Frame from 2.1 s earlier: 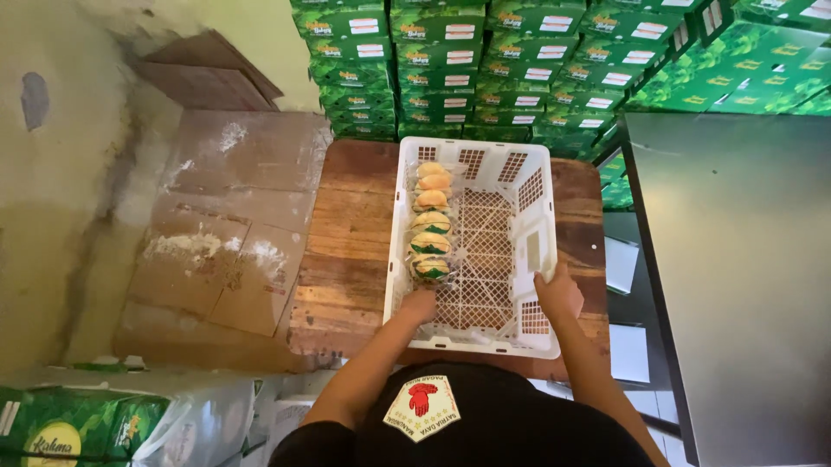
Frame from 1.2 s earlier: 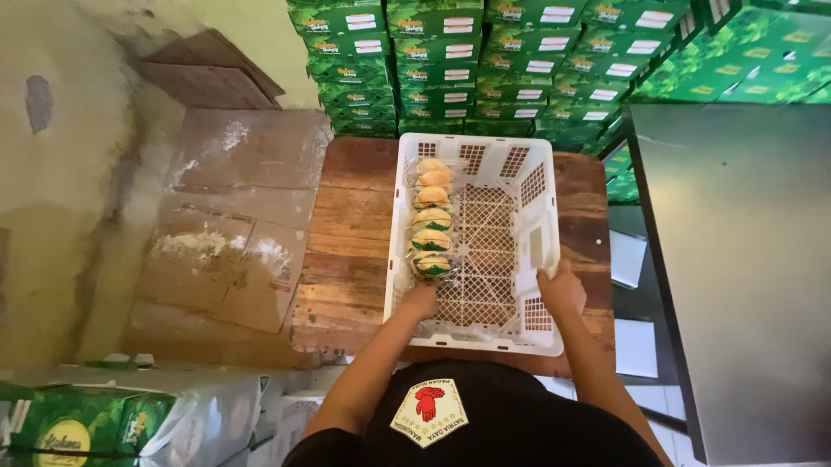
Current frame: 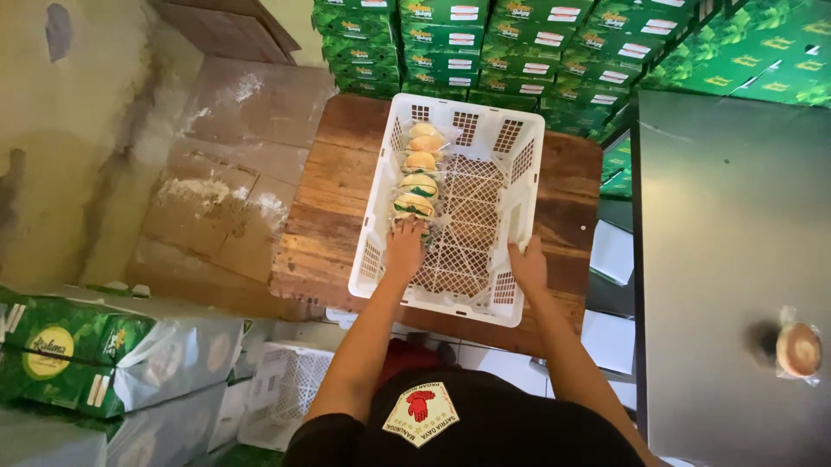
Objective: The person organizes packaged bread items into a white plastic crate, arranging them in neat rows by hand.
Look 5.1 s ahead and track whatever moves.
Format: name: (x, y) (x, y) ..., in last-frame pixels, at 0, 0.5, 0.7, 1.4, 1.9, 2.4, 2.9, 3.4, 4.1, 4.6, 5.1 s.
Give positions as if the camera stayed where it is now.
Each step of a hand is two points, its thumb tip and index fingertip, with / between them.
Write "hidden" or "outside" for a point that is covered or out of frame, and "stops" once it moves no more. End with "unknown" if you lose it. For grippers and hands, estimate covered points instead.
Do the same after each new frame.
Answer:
plastic-wrapped round bun: (799, 349) (799, 349) (808, 350) (807, 339) (772, 319) (670, 334) (585, 282) (430, 250) (410, 244) (400, 244) (400, 244)
left hand: (421, 242)/(421, 222) (383, 260)/(359, 235) (373, 266)/(354, 245) (369, 272)/(354, 253) (372, 269)/(356, 258) (372, 264)/(356, 253) (369, 263)/(357, 255) (369, 265)/(357, 253) (377, 267)/(361, 243) (384, 248)/(373, 216) (379, 240)/(355, 214)
right hand: (510, 243)/(522, 246) (708, 321)/(730, 313) (746, 340)/(807, 344) (766, 337)/outside (757, 334)/(781, 326) (675, 349)/(657, 334) (605, 302)/(593, 301) (438, 270)/(440, 258) (416, 244)/(435, 228) (584, 298)/(581, 289) (722, 345)/(772, 341)

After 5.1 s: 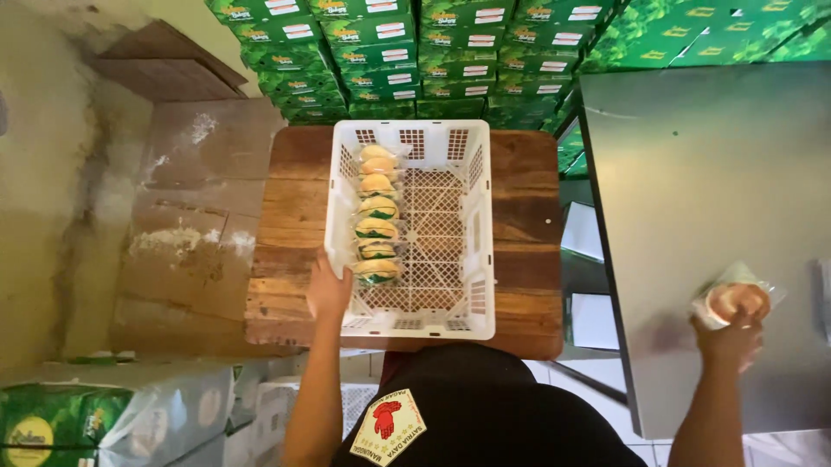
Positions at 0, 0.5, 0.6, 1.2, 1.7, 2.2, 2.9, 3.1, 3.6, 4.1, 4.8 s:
plastic-wrapped round bun: (736, 302) (737, 301) (733, 299) (718, 291) (589, 219) (403, 263) (399, 284) (402, 295) (391, 286) (379, 278) (378, 282)
left hand: (346, 269)/(319, 248) (340, 271)/(315, 250) (339, 272)/(314, 250) (336, 268)/(312, 249) (342, 256)/(323, 243) (375, 252)/(388, 232) (387, 291)/(398, 275) (394, 297)/(399, 272) (371, 287)/(379, 275) (359, 274)/(364, 272) (377, 302)/(371, 309)
right hand: (696, 314)/(741, 304) (708, 310)/(746, 293) (719, 302)/(741, 293) (728, 288)/(757, 317) (590, 225)/(603, 213) (420, 263)/(413, 235) (399, 297)/(403, 274) (408, 310)/(412, 290) (396, 294)/(402, 284) (392, 292)/(401, 275) (398, 296)/(401, 281)

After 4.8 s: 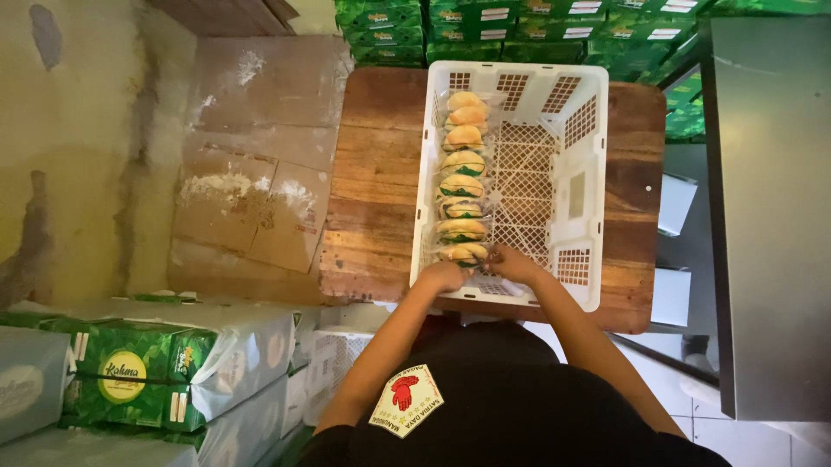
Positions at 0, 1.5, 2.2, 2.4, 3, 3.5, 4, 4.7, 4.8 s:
plastic-wrapped round bun: (464, 253) (459, 254) (468, 258) (466, 258) (464, 261) (463, 266) (445, 263) (428, 248) (427, 250)
left hand: (467, 274)/(456, 280) (474, 292)/(473, 289) (474, 287)/(472, 289) (475, 285)/(469, 288) (470, 288)/(462, 294) (469, 290)/(461, 297) (447, 286)/(448, 288) (439, 271)/(431, 271) (437, 272)/(427, 271)
right hand: (486, 269)/(486, 254) (474, 252)/(463, 244) (463, 212)/(467, 193) (457, 199)/(466, 188) (460, 164)/(465, 134) (455, 125)/(462, 112) (537, 170)/(533, 154) outside outside

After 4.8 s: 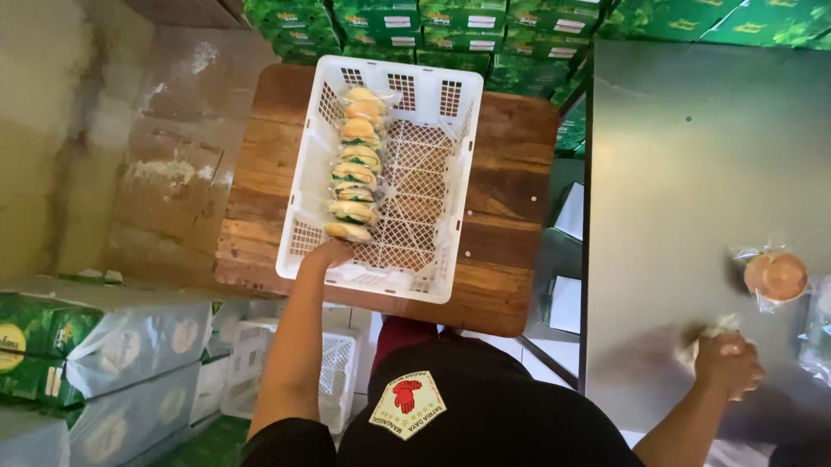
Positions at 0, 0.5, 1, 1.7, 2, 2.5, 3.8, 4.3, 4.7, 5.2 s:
plastic-wrapped round bun: (348, 232) (348, 227) (342, 230) (334, 223) (347, 221) stops
plastic-wrapped round bun: (718, 346) (717, 347) (516, 232) (361, 237) (352, 235) (347, 240) (347, 241) (355, 237) (354, 236) (341, 242)
plastic-wrapped round bun: (775, 276) (775, 276) (775, 276) (775, 276) (775, 276) (775, 276) (595, 241) (385, 248) (348, 257) (388, 243)
left hand: (353, 254)/(348, 253) (347, 250)/(349, 247) (341, 245)/(346, 246) (349, 250)/(353, 230) (337, 229)/(346, 229) (324, 238)/(322, 236) (333, 248)/(331, 240) (341, 246)/(342, 233) (339, 240)/(345, 232) (326, 237)/(331, 231)
right hand: (717, 336)/(732, 338) (725, 343)/(722, 332) (540, 232)/(530, 222) (423, 241)/(430, 227) (526, 264)/(531, 252) (704, 295)/(714, 289) (605, 257)/(594, 255) (387, 264)/(394, 250) (358, 260)/(359, 254) (387, 251)/(392, 238)

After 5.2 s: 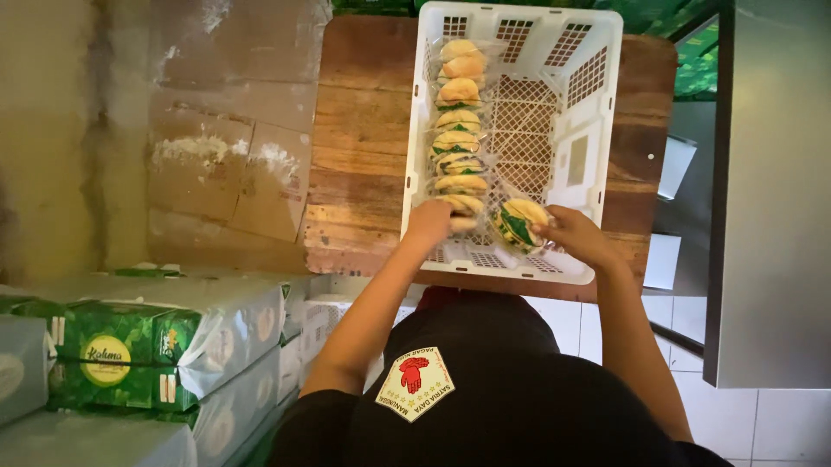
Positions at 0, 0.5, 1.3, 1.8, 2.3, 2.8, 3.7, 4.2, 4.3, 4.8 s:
plastic-wrapped round bun: (456, 141) (456, 141) (456, 141) (456, 141) (456, 141) (456, 141) (456, 141) (456, 141) (460, 132) (475, 141)
plastic-wrapped round bun: (461, 184) (461, 184) (461, 184) (461, 184) (461, 184) (466, 177) (472, 185) (476, 184) (478, 182) (474, 171)
plastic-wrapped round bun: (522, 223) (488, 200) (476, 214) (469, 216) stops
left hand: (448, 220)/(450, 213) (491, 220)/(484, 197) (445, 229)/(442, 234) (443, 227)/(446, 227) (446, 220)/(449, 211) (447, 220)/(451, 203) (461, 196)/(463, 176) (467, 188)/(463, 158) (468, 187)/(465, 158) (475, 160)/(465, 130)
right hand: (537, 234)/(533, 218) (527, 190)/(537, 167) (486, 229)/(479, 199) (453, 221)/(441, 208) (469, 206)/(463, 194) (487, 179)/(491, 168) (483, 163)/(486, 146) (500, 138)/(496, 115) (488, 130)/(492, 100) (501, 136)/(485, 127)

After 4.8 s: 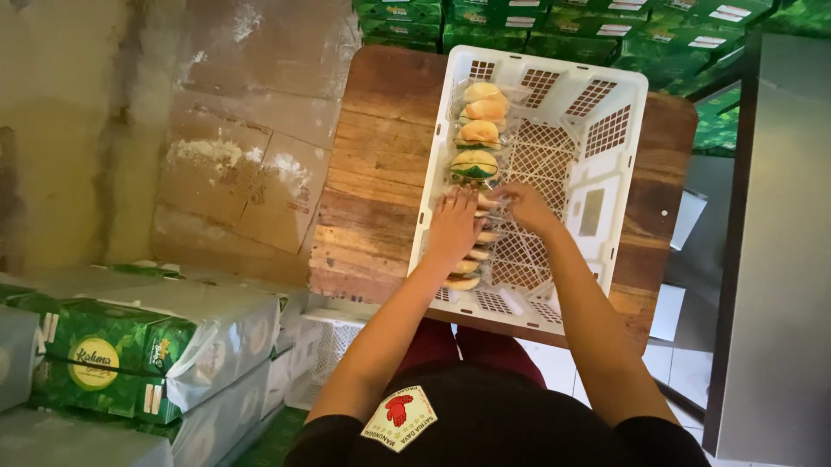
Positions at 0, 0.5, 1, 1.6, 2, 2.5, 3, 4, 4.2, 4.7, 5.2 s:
plastic-wrapped round bun: (483, 92) (483, 92) (483, 92) (483, 92) (483, 92) (483, 92) (483, 92) (487, 134) (492, 129) stops
plastic-wrapped round bun: (486, 110) (486, 110) (486, 110) (486, 110) (486, 110) (484, 121) (493, 142) (498, 147) (498, 146) stops
plastic-wrapped round bun: (479, 132) (479, 132) (479, 132) (482, 141) (491, 155) (494, 152) (497, 150) (504, 145) stops
plastic-wrapped round bun: (474, 165) (471, 169) (483, 177) (489, 180) (493, 173) (499, 159) stops
left hand: (481, 222)/(475, 192) (481, 219)/(472, 193) (482, 198)/(474, 173) (487, 173)/(477, 176) (489, 164)/(482, 146) (512, 164)/(495, 150) (504, 150)/(494, 140) (499, 150)/(496, 138) (507, 124)/(501, 111) (504, 126)/(497, 126) (506, 115)/(492, 126)
right hand: (509, 202)/(494, 191) (487, 171)/(492, 162) (510, 165)/(505, 152) (503, 157)/(508, 153) (521, 150)/(514, 138) (501, 122)/(510, 118) (514, 154)/(501, 137) (508, 130)/(508, 131) (511, 127)/(506, 125) (521, 113)/(512, 119) (541, 127)/(529, 134)

